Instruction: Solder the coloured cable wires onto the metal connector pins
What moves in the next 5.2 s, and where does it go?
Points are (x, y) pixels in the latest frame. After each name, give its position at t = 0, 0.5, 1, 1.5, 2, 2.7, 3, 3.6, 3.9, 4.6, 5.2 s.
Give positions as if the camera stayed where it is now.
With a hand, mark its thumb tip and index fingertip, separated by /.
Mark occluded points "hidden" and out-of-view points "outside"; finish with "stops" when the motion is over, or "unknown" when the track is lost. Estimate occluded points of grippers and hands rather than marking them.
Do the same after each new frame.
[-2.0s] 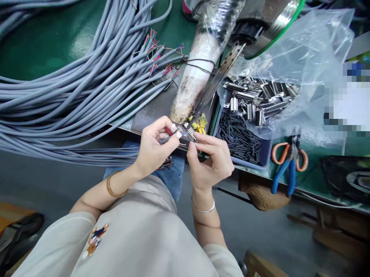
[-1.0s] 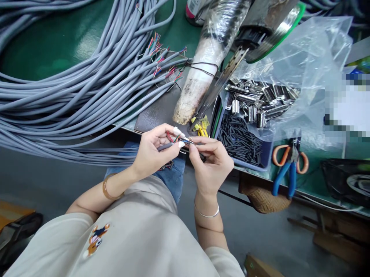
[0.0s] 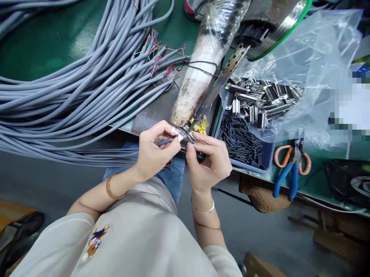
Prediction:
grey cable with coloured wires: (165, 142) (165, 142) (166, 141) (165, 142) (162, 149) (160, 149) (160, 149) (156, 154) (156, 154) (158, 152) (160, 150)
metal D-sub connector: (187, 135) (186, 135) (188, 134) (187, 135) (188, 143) (184, 145) (183, 144) (180, 150) (179, 150) (181, 147) (181, 142)
left hand: (184, 137)/(176, 140) (182, 138)/(175, 142) (183, 138)/(177, 141) (181, 139)/(175, 143) (185, 151)/(175, 142) (181, 149)/(170, 144) (178, 152)/(170, 145) (168, 160)/(166, 158) (171, 159)/(164, 154) (179, 158)/(167, 152) (183, 151)/(171, 150)
right hand: (187, 143)/(189, 146) (186, 143)/(190, 147) (186, 141)/(189, 145) (190, 146)/(191, 147) (189, 154)/(192, 155) (188, 153)/(189, 156) (188, 153)/(189, 155) (182, 159)/(186, 163) (182, 158)/(185, 162) (187, 155)/(187, 158) (185, 153)/(187, 153)

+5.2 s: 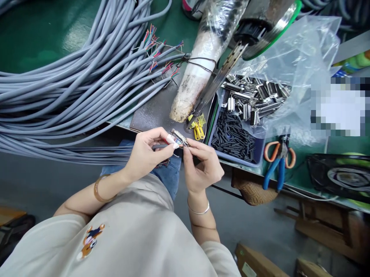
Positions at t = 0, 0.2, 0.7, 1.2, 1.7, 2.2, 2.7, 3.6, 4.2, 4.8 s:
grey cable with coloured wires: (160, 145) (161, 140) (165, 142) (162, 144) (161, 140) (163, 135) (164, 133) (165, 133) (164, 141) (164, 136)
metal D-sub connector: (180, 138) (182, 132) (187, 136) (186, 141) (182, 134) (185, 130) (186, 127) (188, 127) (185, 134) (185, 131)
left hand: (182, 147)/(171, 146) (181, 139)/(172, 140) (191, 145)/(178, 141) (188, 151)/(176, 145) (180, 140)/(174, 140) (180, 134)/(176, 135) (181, 130)/(175, 132) (183, 131)/(178, 133) (182, 140)/(175, 140) (180, 135)/(176, 136)
right hand: (184, 149)/(186, 148) (184, 147)/(185, 148) (188, 144)/(191, 146) (216, 145)/(219, 153) (184, 147)/(187, 149) (187, 143)/(189, 147) (187, 141)/(190, 144) (188, 137)/(190, 140) (223, 155)/(222, 148) (189, 144)/(190, 146)

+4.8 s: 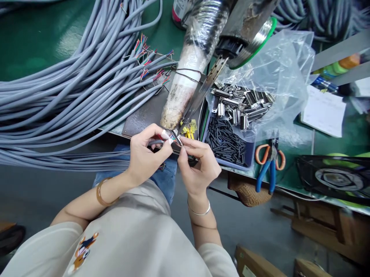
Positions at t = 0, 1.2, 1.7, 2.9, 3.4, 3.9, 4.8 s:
grey cable with coloured wires: (156, 142) (157, 143) (157, 140) (153, 169) (154, 160) (152, 160) (152, 151)
metal D-sub connector: (176, 137) (178, 135) (179, 136) (174, 157) (172, 150) (176, 150) (174, 145)
thin metal pick: hidden hidden hidden hidden hidden (212, 142) (190, 134)
left hand: (171, 141)/(167, 143) (171, 141)/(169, 145) (173, 140)/(169, 143) (170, 166)/(172, 173) (171, 162)/(171, 161) (176, 164)/(166, 159) (163, 156)/(163, 151)
right hand: (180, 149)/(181, 152) (179, 147)/(181, 150) (178, 147)/(181, 151) (177, 153)/(182, 159) (173, 159)/(172, 160) (221, 172)/(244, 168) (178, 157)/(181, 161)

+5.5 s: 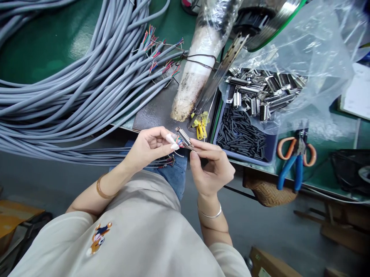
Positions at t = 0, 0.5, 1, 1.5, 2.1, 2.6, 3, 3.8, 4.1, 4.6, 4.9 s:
grey cable with coloured wires: (164, 144) (164, 138) (165, 133) (164, 137) (165, 136) (167, 160) (172, 196) (168, 146) (169, 145) (169, 156) (165, 156)
metal D-sub connector: (184, 138) (189, 129) (190, 125) (188, 128) (188, 128) (191, 163) (209, 230) (189, 136) (191, 136) (191, 143) (193, 145)
thin metal pick: (206, 123) (209, 117) (207, 112) (206, 118) (207, 116) (260, 136) (246, 135) (216, 131) (216, 129) (210, 134) (220, 137)
black heat-shrink sleeve: hidden hidden hidden hidden hidden hidden (248, 131) (199, 150) (192, 150) (183, 153) (185, 159)
left hand: (181, 148)/(171, 145) (185, 134)/(177, 137) (185, 130)/(177, 134) (184, 133)/(176, 135) (183, 135)/(177, 137) (176, 166)/(186, 168) (190, 216)/(196, 225) (184, 151)/(175, 146) (188, 152)/(175, 146) (180, 160)/(181, 151) (186, 163)/(186, 158)
right hand: (189, 152)/(192, 155) (191, 147)/(193, 152) (190, 141)/(193, 145) (191, 142)/(192, 145) (187, 141)/(189, 145) (268, 160)/(248, 153) (236, 131)/(237, 130) (206, 154)/(202, 153) (199, 151)/(194, 153) (185, 150)/(188, 161) (237, 164)/(239, 156)

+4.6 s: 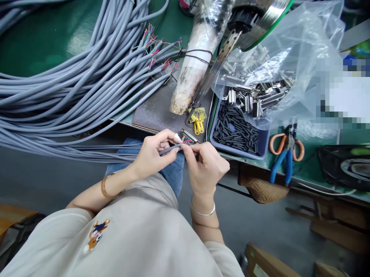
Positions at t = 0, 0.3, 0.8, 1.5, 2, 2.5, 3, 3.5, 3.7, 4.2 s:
grey cable with coloured wires: (167, 150) (164, 149) (162, 139) (161, 135) (163, 131) (164, 130) (164, 137) (164, 132) stops
metal D-sub connector: (189, 137) (191, 138) (186, 127) (183, 125) (184, 122) (184, 124) (182, 122) (184, 123) (185, 123) (187, 119)
thin metal pick: (207, 128) (216, 128) (203, 115) (203, 113) (204, 110) (205, 109) (202, 116) (205, 107) stops
black heat-shrink sleeve: (182, 147) (183, 151) (183, 135) (181, 133) hidden hidden hidden hidden hidden hidden
left hand: (178, 153)/(179, 145) (184, 155)/(184, 150) (181, 136)/(174, 138) (180, 134)/(177, 134) (182, 131)/(177, 130) (188, 130)/(174, 127) (188, 137)/(176, 134) (186, 126)/(175, 129) (187, 123)/(174, 127) (190, 125)/(177, 127)
right hand: (183, 143)/(186, 154) (232, 153)/(234, 146) (191, 139)/(190, 138) (186, 139)/(187, 140) (187, 136)/(189, 136) (188, 135)/(190, 136) (197, 136)/(199, 139) (187, 135)/(189, 135) (189, 135)/(191, 137) (188, 130)/(191, 131)

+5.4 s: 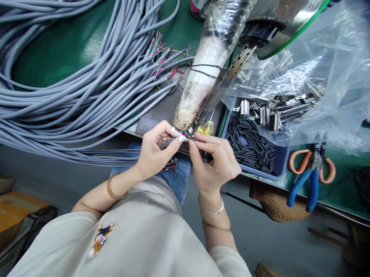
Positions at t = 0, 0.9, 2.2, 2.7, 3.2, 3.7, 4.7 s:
grey cable with coloured wires: (168, 142) (166, 150) (171, 160) (141, 165) hidden hidden hidden
metal D-sub connector: (190, 134) (188, 143) (193, 153) (167, 167) hidden hidden hidden
thin metal pick: (210, 121) (215, 137) (211, 135) (227, 147) (249, 163) (225, 135) (209, 133)
grey cable with coloured wires: hidden hidden hidden hidden (100, 85) (177, 159) (165, 158)
left hand: (195, 140)/(177, 140) (181, 146)/(178, 149) (186, 161)/(185, 163) (161, 118)/(160, 117) (116, 114)/(104, 115) (193, 165)/(195, 158) (187, 161)/(176, 159)
right hand: (188, 141)/(192, 145) (217, 157)/(230, 153) (216, 153)/(214, 156) unknown

